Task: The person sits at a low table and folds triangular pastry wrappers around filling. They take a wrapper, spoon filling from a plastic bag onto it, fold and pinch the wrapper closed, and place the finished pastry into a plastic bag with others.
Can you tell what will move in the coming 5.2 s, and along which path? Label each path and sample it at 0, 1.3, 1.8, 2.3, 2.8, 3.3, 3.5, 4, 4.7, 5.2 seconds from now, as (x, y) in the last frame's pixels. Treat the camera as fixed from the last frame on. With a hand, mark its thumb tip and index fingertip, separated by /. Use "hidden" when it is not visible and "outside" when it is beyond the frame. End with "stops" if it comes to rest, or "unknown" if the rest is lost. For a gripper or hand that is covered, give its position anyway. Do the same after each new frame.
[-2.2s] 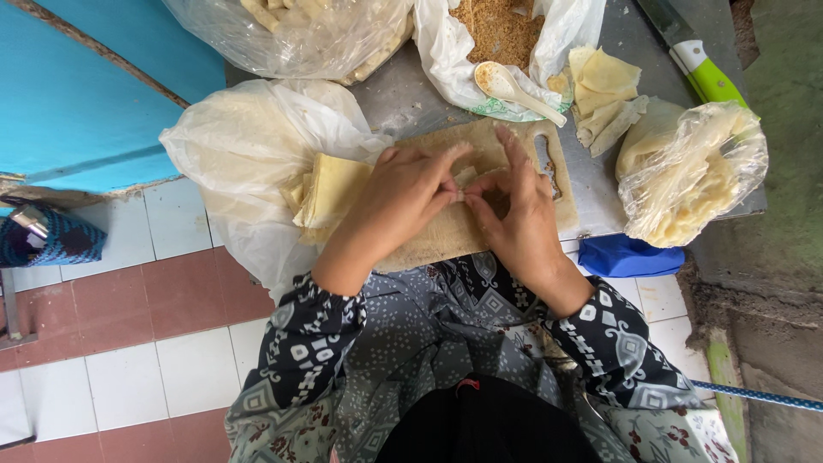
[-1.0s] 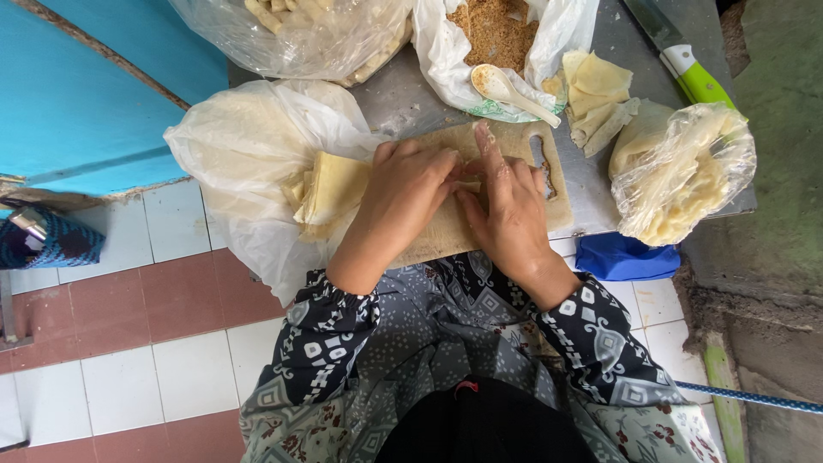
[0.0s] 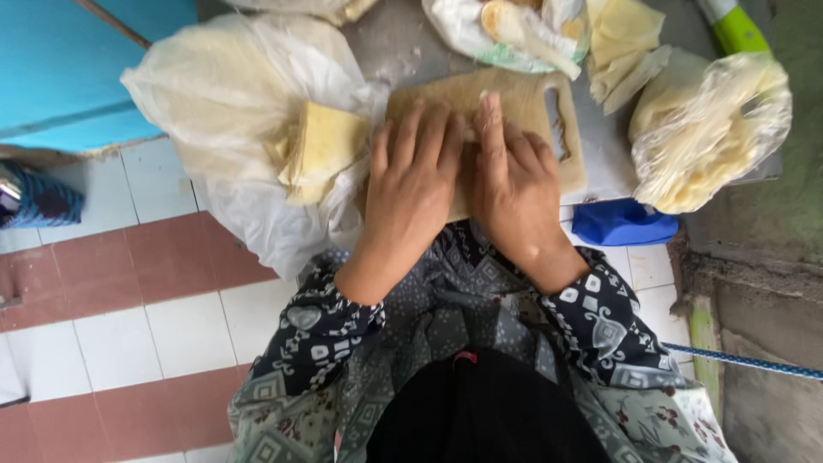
triangular pastry wrapper: hidden hidden hidden hidden (326, 139) (477, 85) (465, 137) (475, 167) (493, 164) (479, 167)
left hand: (447, 174)/(452, 127) (363, 283)/(355, 237) (291, 233)/(270, 219) (317, 174)/(276, 134) (304, 163)/(293, 142) (300, 175)/(287, 145) (394, 188)/(391, 159) (466, 161)/(457, 152) (481, 164)/(478, 97) (455, 170)/(446, 120)

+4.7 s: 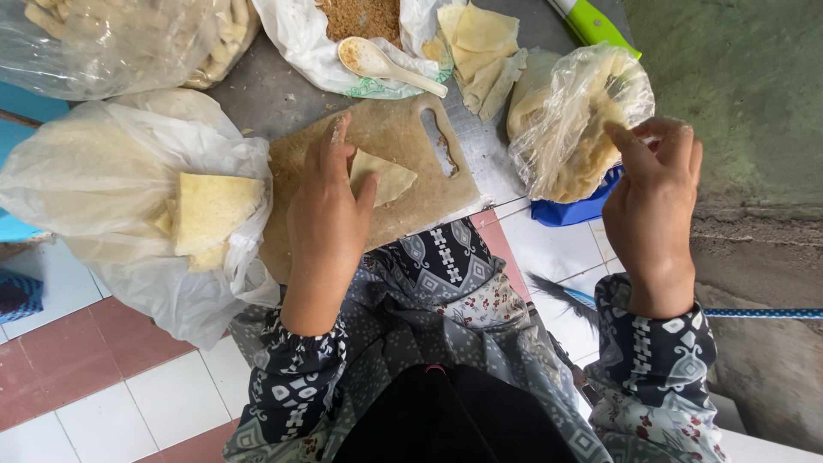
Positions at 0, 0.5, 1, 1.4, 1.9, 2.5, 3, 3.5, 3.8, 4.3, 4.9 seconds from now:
white plastic spoon: (383, 64) (383, 64) (383, 64) (383, 64) (383, 64) outside (385, 10) outside (377, 24) outside (386, 170)
triangular pastry wrapper: (379, 177) (370, 182) (364, 181) (362, 181) (363, 179) (364, 182) (360, 189) (363, 184) (352, 200) (359, 179) (358, 181)
left hand: (371, 179)/(345, 119) (348, 190)/(325, 145) (343, 192)/(318, 165) (336, 194)/(325, 187) (331, 191)/(325, 194) (330, 192)/(324, 197) (324, 201)/(319, 201) (327, 197)/(324, 196) (320, 212)/(317, 211) (323, 189)/(320, 188) (332, 195)/(327, 195)
right hand: (634, 172)/(601, 134) (633, 146)/(615, 130) (428, 194)/(377, 165) (407, 177)/(352, 141) (421, 141)/(391, 103) outside outside outside (420, 10)/(408, 9) outside (438, 153)/(428, 151)

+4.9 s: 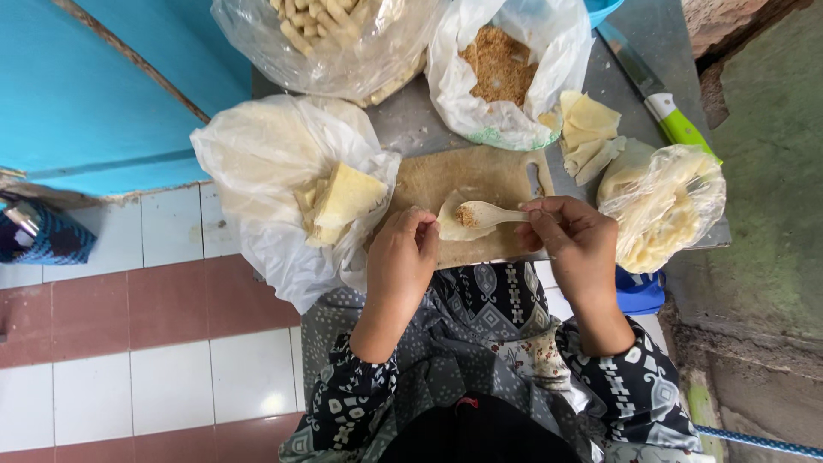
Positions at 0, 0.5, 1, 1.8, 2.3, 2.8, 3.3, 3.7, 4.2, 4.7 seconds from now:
white plastic spoon: (489, 215) (480, 223) (488, 213) (514, 66) stops
triangular pastry wrapper: (457, 219) (461, 218) (459, 219) (460, 214) (451, 211) (454, 208) (455, 207) (457, 207) (456, 203) (453, 199)
left hand: (434, 225)/(429, 223) (436, 224)/(435, 218) (441, 224)/(440, 216) (448, 227)/(442, 223) (449, 228)/(438, 211) (447, 230)/(446, 222) (449, 232)/(444, 225) (449, 217)/(442, 212) (446, 215)/(439, 213) (446, 209)/(443, 184)
right hand: (536, 212)/(526, 209) (521, 227)/(514, 217) (540, 209)/(532, 205) (482, 227)/(492, 218) (469, 215)/(471, 192) (480, 255)/(463, 231) (468, 223)/(477, 222) (465, 225)/(470, 216) (464, 220)/(465, 209) (462, 217)/(460, 202)

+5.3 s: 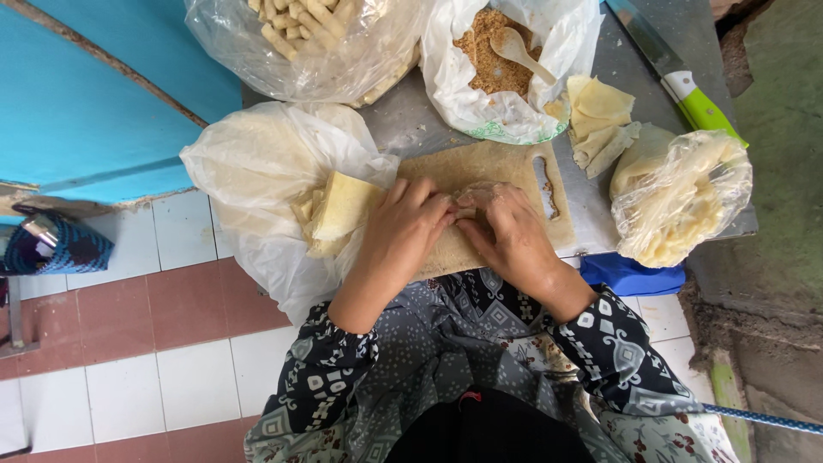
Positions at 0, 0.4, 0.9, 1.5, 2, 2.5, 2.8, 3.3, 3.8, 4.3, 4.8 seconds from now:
triangular pastry wrapper: (460, 208) (451, 204) (439, 196) (425, 186) hidden hidden hidden hidden hidden hidden hidden
triangular pastry wrapper: hidden hidden hidden hidden hidden hidden hidden (373, 174) (408, 190) (515, 164) (478, 188)
pale yellow pastry wrapper: hidden hidden hidden hidden hidden hidden hidden hidden (400, 214) (346, 209) (408, 300)
left hand: (451, 218)/(444, 209) (441, 215)/(439, 196) (436, 227)/(443, 194) (351, 222)/(318, 165) (302, 222)/(274, 189) (320, 213)/(307, 194) (330, 206)/(324, 190) (335, 207)/(323, 194) (375, 204)/(375, 186) (319, 221)/(317, 195) (403, 316)/(396, 303)
right hand: (465, 222)/(469, 197) (470, 230)/(464, 198) (465, 226)/(458, 180) (428, 189)/(426, 120) outside (341, 196)/(325, 115) (368, 163)/(371, 97) (376, 183)/(389, 99) (418, 187)/(433, 120) (529, 187)/(546, 156) (437, 317)/(444, 254)

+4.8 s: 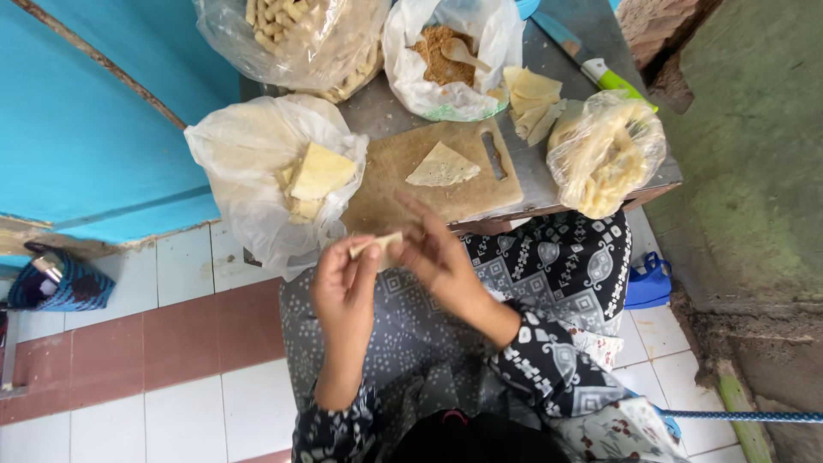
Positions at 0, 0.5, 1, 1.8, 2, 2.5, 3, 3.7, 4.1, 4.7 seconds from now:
triangular pastry wrapper: (442, 167) (442, 167) (442, 167) (442, 167) (442, 167) (442, 167) (442, 167) (441, 184) (428, 184) (421, 162)
pale yellow pastry wrapper: (378, 248) (322, 175) (322, 167) stops
torn pastry wrapper scrap: (539, 121) (539, 121) (539, 121) (527, 100) (494, 167) (475, 192) (430, 187) (493, 107) (506, 114) (506, 114)
left hand: (369, 248)/(363, 238) (309, 172)/(304, 156) (297, 187)/(258, 157) (431, 193)/(415, 160) (474, 161)/(476, 137) (459, 169)/(466, 163) (424, 163)/(419, 141) (431, 175)/(430, 116) (413, 168)/(408, 120) (410, 181)/(405, 164)
right hand: (400, 249)/(403, 191) (509, 194)/(510, 158) (576, 131)/(567, 111) (556, 79)/(563, 29) (527, 127)/(528, 77) (495, 164)/(499, 103) (478, 155)/(481, 102) (510, 108)/(503, 64) (438, 168)/(436, 110) (454, 180)/(435, 123)

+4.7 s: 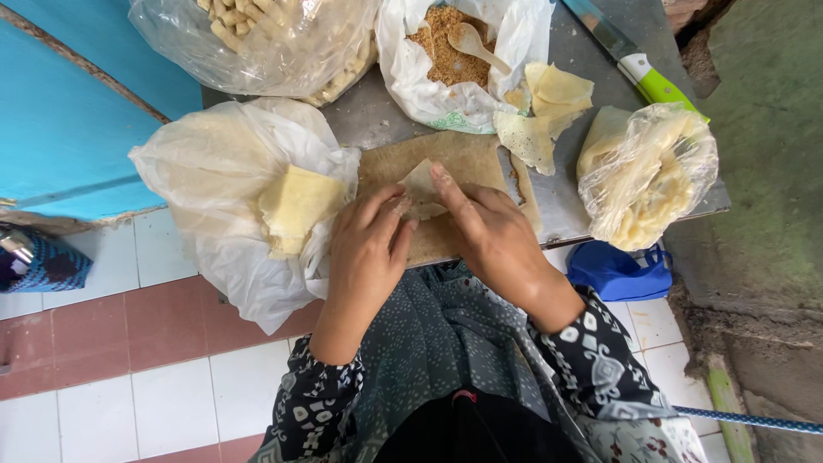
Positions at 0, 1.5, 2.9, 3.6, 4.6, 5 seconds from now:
white plastic spoon: (476, 45) (476, 45) (476, 45) (474, 39) (495, 70) (469, 194)
triangular pastry wrapper: (422, 188) (438, 212) (431, 208) (440, 195) (439, 196) (431, 198)
left hand: (410, 220)/(404, 199) (558, 329)/(564, 307) (421, 200)/(406, 199) (417, 208)/(402, 214) (412, 211)/(409, 200) (412, 213)/(409, 202)
right hand: (461, 221)/(443, 163) (627, 253)/(642, 243) (461, 202)/(422, 164) (505, 62)/(520, 28) (559, 68)/(553, 64) (529, 184)/(523, 177)

